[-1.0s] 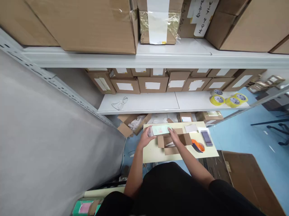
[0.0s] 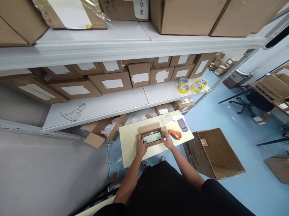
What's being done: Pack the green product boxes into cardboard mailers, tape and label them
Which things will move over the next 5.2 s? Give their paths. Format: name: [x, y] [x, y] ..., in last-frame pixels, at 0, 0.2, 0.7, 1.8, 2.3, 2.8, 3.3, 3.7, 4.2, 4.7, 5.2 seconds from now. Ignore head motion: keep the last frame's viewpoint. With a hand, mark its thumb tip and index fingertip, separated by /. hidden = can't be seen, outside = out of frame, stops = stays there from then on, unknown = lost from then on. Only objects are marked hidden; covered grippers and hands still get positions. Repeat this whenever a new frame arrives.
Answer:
pale green product box: [152, 138] [152, 138] [164, 154] outside outside outside outside outside outside [159, 161] [153, 143]
small cardboard mailer: [151, 136] [151, 135] [162, 153] outside outside outside outside outside outside [158, 160] [153, 141]
small white packet: hidden hidden hidden hidden hidden hidden hidden outside outside [158, 167] [152, 145]
left hand: [147, 147]/[147, 142] [146, 146]/[147, 145] [162, 168]/[162, 165] outside outside outside outside outside outside [160, 177]/[161, 174] [149, 153]/[150, 151]
right hand: [161, 138]/[162, 131] [163, 139]/[163, 132] [170, 141]/[167, 135] outside outside outside outside outside outside [168, 151]/[162, 144] [166, 141]/[163, 134]

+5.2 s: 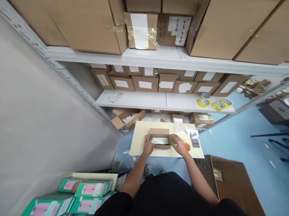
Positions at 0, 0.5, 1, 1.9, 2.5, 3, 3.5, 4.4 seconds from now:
small cardboard mailer: [160, 140] [159, 140] [158, 141] [159, 139] [160, 138] [169, 137] [170, 138] [173, 138]
orange and blue tape dispenser: [186, 146] [186, 146] [186, 146] [186, 146] [186, 146] [184, 145] [188, 138] [178, 139]
left hand: [153, 149]/[155, 148] [148, 146]/[146, 142] [150, 152]/[152, 141] [152, 142]/[155, 129] [155, 144]/[157, 137] [166, 142]/[166, 136] [166, 144]/[167, 137] [178, 132]/[177, 133]
right hand: [172, 143]/[171, 136] [172, 146]/[174, 140] [163, 150]/[165, 144] [166, 145]/[172, 141] [172, 145]/[175, 141] [181, 149]/[182, 146] [189, 141]/[188, 139] [179, 143]/[178, 142]

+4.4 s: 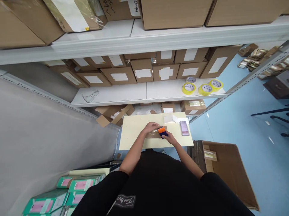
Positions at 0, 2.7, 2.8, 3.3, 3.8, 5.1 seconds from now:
small cardboard mailer: [155, 133] [156, 132] [156, 132] [145, 131] [142, 132] [139, 136]
orange and blue tape dispenser: [163, 132] [166, 129] [175, 130] [152, 129] [143, 131] [139, 135]
left hand: [159, 125]/[160, 126] [149, 129]/[147, 130] [148, 129]/[147, 130] [135, 127]/[135, 129] [138, 128]/[140, 130] [134, 130]/[134, 130]
right hand: [162, 136]/[162, 134] [164, 131]/[170, 129] [173, 130]/[179, 129] [150, 129]/[158, 131] [141, 131]/[149, 131] [138, 133]/[145, 133]

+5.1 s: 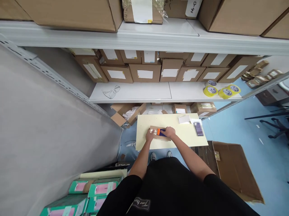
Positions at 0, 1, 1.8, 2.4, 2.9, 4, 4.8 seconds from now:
small cardboard mailer: [159, 134] [160, 131] [162, 130] [161, 130] [161, 129] [166, 125] [168, 124]
orange and blue tape dispenser: [161, 133] [174, 134] [185, 131] [169, 133] hidden [187, 133] [187, 133]
left hand: [155, 128]/[152, 128] [153, 125]/[149, 125] [160, 127]/[158, 127] [159, 127]/[157, 127] [159, 126]/[157, 126] [166, 137]/[165, 128] [170, 129]/[166, 126]
right hand: [161, 131]/[167, 131] [173, 131]/[179, 134] [183, 130]/[190, 131] [170, 132]/[172, 132] unknown

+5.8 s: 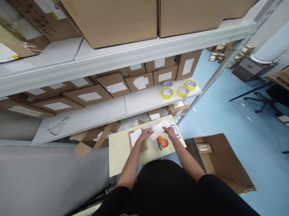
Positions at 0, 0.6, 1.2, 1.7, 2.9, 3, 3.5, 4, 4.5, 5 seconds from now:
strip of white labels: [162, 128] [163, 128] [168, 129] [154, 128] stops
white shipping label: hidden hidden [152, 131] [155, 138] [146, 141] [147, 144] [140, 138] [119, 139] [116, 140] [95, 152]
left hand: [154, 132]/[155, 133] [157, 130]/[157, 130] [150, 128]/[150, 129] [153, 140]/[153, 137] [146, 142]/[142, 136] [148, 145]/[149, 141] [138, 146]/[141, 142] [113, 144]/[118, 142] [111, 145]/[116, 147] unknown
right hand: [163, 127]/[163, 126] [166, 127]/[167, 127] [172, 129]/[172, 128] [158, 136]/[159, 127] [149, 145]/[150, 146] [148, 145]/[148, 146] [137, 145]/[138, 147] [116, 145]/[119, 146] [113, 145]/[118, 147] [112, 141]/[116, 138]

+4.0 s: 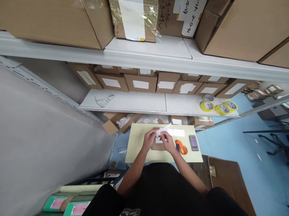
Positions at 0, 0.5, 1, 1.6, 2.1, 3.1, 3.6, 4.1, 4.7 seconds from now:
small cardboard mailer: [158, 140] [158, 140] [158, 140] [158, 140] [158, 140] [160, 139] [160, 139] [160, 138] [151, 138]
white shipping label: [163, 130] [161, 131] [137, 134] [110, 138] [149, 140] [158, 143] [157, 143] [159, 139] [145, 138]
label backing paper: hidden hidden [150, 130] [120, 136] hidden hidden hidden hidden hidden
right hand: [161, 135]/[160, 137] [159, 134]/[160, 137] [150, 130]/[154, 129] [123, 131]/[125, 135] [150, 143]/[152, 145] [161, 147]/[162, 149] [160, 147]/[160, 149] [166, 151]/[166, 152] [156, 145]/[156, 145]

